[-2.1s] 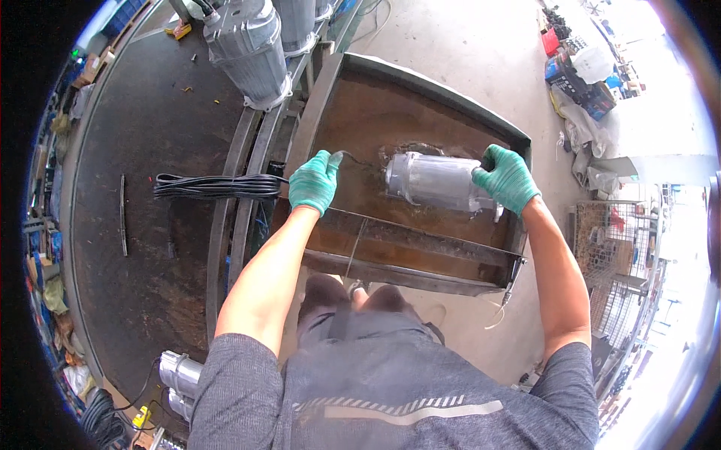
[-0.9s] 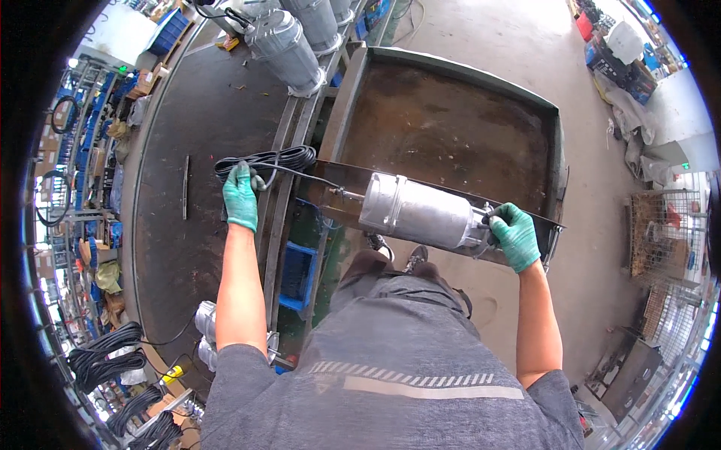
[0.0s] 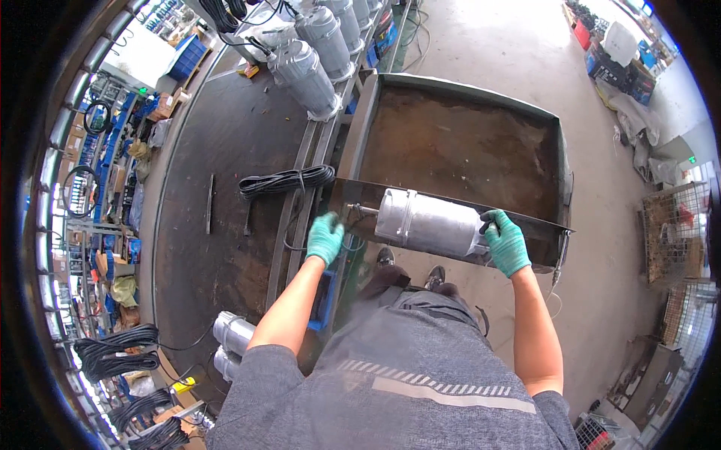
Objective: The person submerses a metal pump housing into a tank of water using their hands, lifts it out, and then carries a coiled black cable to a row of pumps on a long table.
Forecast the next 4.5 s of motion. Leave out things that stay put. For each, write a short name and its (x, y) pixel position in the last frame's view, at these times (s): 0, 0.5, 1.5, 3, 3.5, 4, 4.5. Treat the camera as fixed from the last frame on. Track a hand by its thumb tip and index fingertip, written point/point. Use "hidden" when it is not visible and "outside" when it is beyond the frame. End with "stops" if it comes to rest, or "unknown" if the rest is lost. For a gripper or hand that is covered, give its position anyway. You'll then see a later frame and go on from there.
silver metal pump housing: (431, 224) (440, 232) (429, 225) (447, 230) (454, 233) (449, 232) (443, 231)
thin metal socket wrench: (363, 209) (375, 214) (367, 212) (368, 211) (370, 214) (345, 193) (342, 192)
left hand: (343, 225)/(338, 214) (367, 209)/(367, 211) (363, 214)/(363, 202) (364, 210)/(366, 210) (363, 202)/(365, 213) (341, 192)/(341, 203) (397, 226)/(392, 192)
right hand: (491, 225)/(485, 219) (490, 233)/(494, 232) (483, 235)/(485, 223) (502, 238)/(501, 237) (510, 236)/(504, 234) (505, 241)/(507, 232) (495, 243)/(504, 234)

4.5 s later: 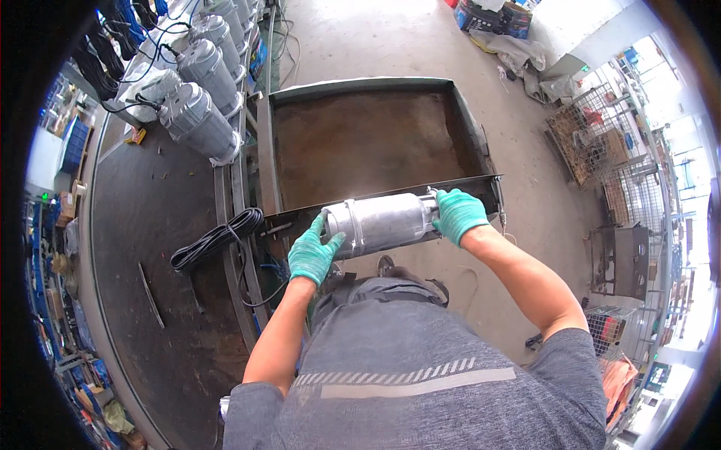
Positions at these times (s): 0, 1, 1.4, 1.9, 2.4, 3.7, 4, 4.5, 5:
silver metal pump housing: (380, 223) (376, 222) (377, 223) (377, 223) (377, 224) (391, 222) (383, 221) (376, 222) (266, 331)
coiled black cable: (217, 238) (217, 238) (217, 238) (217, 238) (217, 238) (221, 239) (215, 240) (110, 342) outside
left hand: (343, 238)/(323, 209) (340, 237)/(322, 209) (340, 238)/(321, 211) (340, 238)/(322, 212) (339, 238)/(322, 212) (233, 220)/(243, 235) (217, 229)/(229, 220) (96, 354)/(82, 335) unknown
right hand: (439, 214)/(443, 202) (446, 208)/(443, 200) (447, 205)/(450, 196) (448, 206)/(448, 198) (449, 201)/(446, 196) (471, 197)/(466, 199) (436, 196)/(432, 199) (429, 196)/(420, 204) (311, 306)/(312, 313)

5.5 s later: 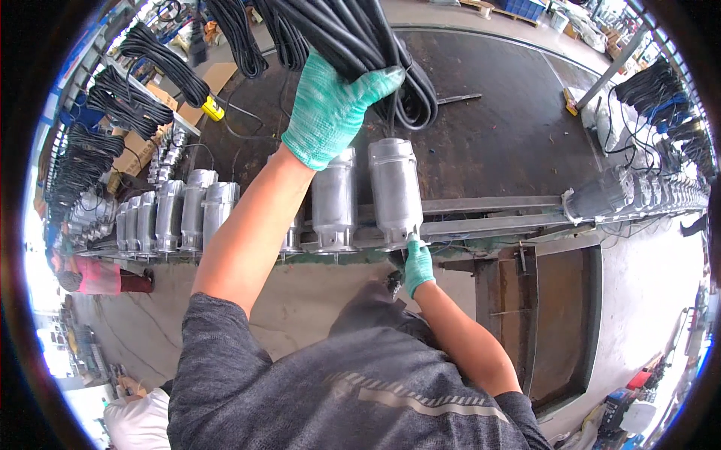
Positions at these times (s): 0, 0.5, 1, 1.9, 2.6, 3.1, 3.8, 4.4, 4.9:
coiled black cable: (355, 45) (352, 33) (392, 5) outside outside stops
metal water tank cart: (541, 321) (541, 321) (541, 321) (541, 321) (533, 332) (528, 330) (552, 320) stops
left hand: (398, 83)/(377, 42) (383, 111)/(373, 65) (385, 82)/(365, 61) (368, 26)/(343, 20) (543, 281)/(539, 276) (548, 273)/(537, 266) (571, 284)/(559, 278) (579, 293)/(566, 287) (581, 296)/(568, 290)
right hand: (409, 236)/(400, 237) (402, 239)/(395, 243) (465, 270)/(458, 271) (498, 319)/(491, 318) (533, 396)/(529, 398) (539, 387)/(529, 394) (571, 382)/(561, 386) (582, 380)/(576, 383) (582, 382)/(577, 385)

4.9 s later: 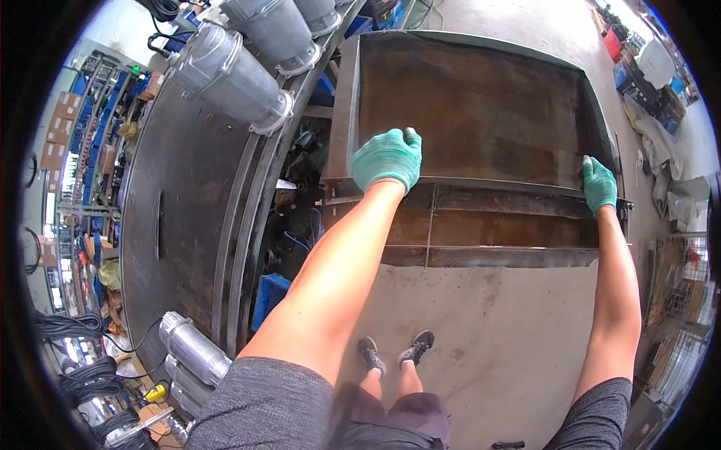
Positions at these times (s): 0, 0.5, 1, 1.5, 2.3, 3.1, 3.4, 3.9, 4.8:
metal water tank cart: (473, 150) (465, 144) (480, 134) (471, 146) (489, 118) (487, 74) (482, 73) (488, 81) (487, 73)
left hand: (409, 130)/(397, 147) (415, 130)/(416, 146) (440, 142)/(445, 147) (442, 134)/(439, 162) (453, 71)/(448, 99) (426, 25)/(412, 47) (423, 26)/(408, 47) (427, 38)/(410, 60) (435, 41)/(418, 53)
right hand: (585, 156)/(586, 162) (594, 157)/(595, 155) (620, 162)/(622, 162) (616, 163)/(619, 187) (615, 151)/(619, 139) (586, 114)/(588, 101) (581, 94)/(583, 114) (581, 100)/(584, 121) (582, 104)/(583, 119)

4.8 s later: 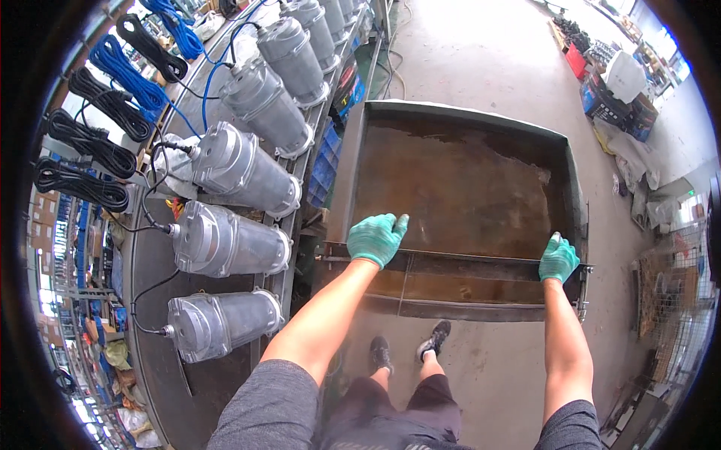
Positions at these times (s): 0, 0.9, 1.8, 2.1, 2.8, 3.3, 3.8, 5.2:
silver metal pump housing: (224, 324) (224, 324) (224, 324) (224, 324) (224, 324) (224, 324) (224, 324) (466, 288)
coiled black cable: (81, 186) (81, 186) (81, 186) (81, 186) (86, 170) (95, 243) (153, 295) (190, 281)
left hand: (406, 217)/(389, 230) (266, 328)/(283, 318) (140, 345)/(168, 306) (89, 270)/(92, 256) (111, 180)/(99, 188) (121, 268)/(109, 275) (158, 319)/(180, 317) (377, 258)/(387, 270)
right hand: (556, 235)/(556, 244) (608, 283)/(592, 262) (534, 349)/(519, 352) (519, 354)/(511, 358) (512, 343)/(505, 347) (516, 339)/(509, 345) (516, 348)/(512, 353) (538, 286)/(531, 291)

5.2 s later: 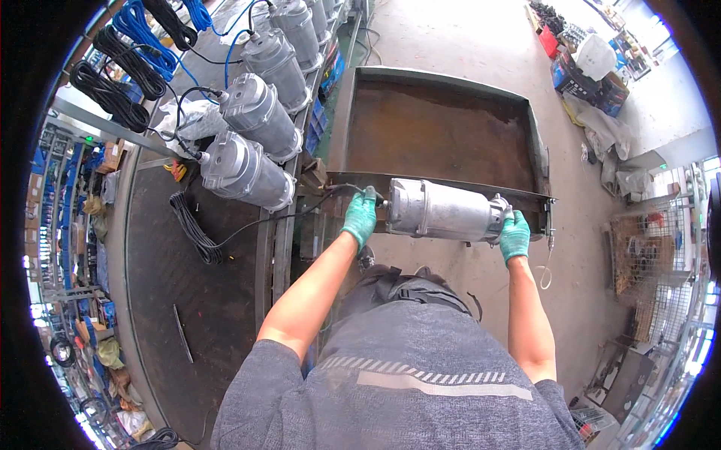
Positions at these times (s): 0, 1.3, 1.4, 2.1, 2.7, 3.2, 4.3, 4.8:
silver metal pump housing: (446, 211) (426, 212) (426, 212) (413, 213) (421, 211) (425, 212) stops
small metal hand tool: hidden hidden hidden (538, 224) (501, 212) (493, 200) (497, 206) (496, 205)
left hand: (370, 187)/(378, 200) (388, 218)/(391, 190) (388, 217)/(391, 189) (383, 213)/(385, 190) (389, 212)/(388, 189) (392, 212)/(393, 188) stops
right hand: (507, 209)/(502, 215) (494, 203)/(496, 205) (500, 207)/(502, 208) (535, 232)/(540, 234) (510, 221)/(512, 210) (502, 215)/(499, 207) stops

